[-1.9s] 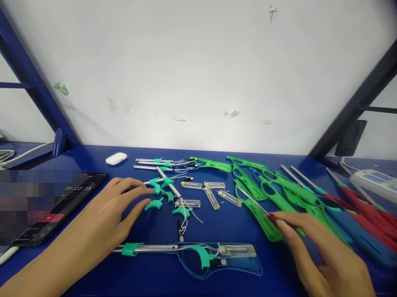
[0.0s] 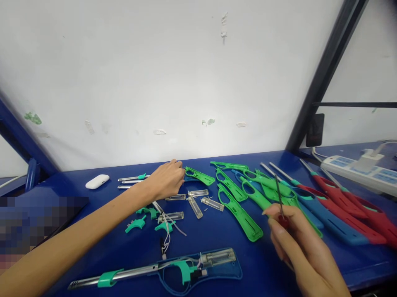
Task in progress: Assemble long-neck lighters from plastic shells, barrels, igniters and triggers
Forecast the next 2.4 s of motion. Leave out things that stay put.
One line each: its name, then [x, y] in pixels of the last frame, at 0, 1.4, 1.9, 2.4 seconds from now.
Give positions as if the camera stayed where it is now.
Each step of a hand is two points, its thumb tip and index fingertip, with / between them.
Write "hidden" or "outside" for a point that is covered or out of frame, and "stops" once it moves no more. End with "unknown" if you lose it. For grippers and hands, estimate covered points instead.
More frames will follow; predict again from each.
red-handled screwdriver: [282, 216] [295, 228] [273, 234] [252, 239]
blue lighter shell half: hidden [193, 170] [199, 232] [206, 246]
left hand: [187, 185]/[187, 175] [190, 172]/[181, 186] [167, 247]/[182, 213] [163, 261]/[165, 234]
right hand: [270, 222]/[263, 214] [274, 224]/[275, 230] [226, 253]/[228, 213] [236, 253]/[233, 232]

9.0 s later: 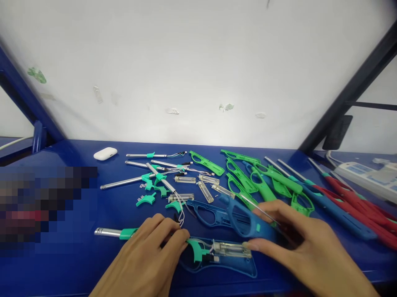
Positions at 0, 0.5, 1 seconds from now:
red-handled screwdriver: [272, 220] [243, 245] [214, 249]
blue lighter shell half: [251, 224] [223, 248] [213, 259]
left hand: [163, 248]/[188, 251] [162, 240]/[178, 222] [149, 240]/[175, 235]
right hand: [243, 235]/[252, 217] [217, 262]/[213, 238] [208, 264]/[202, 241]

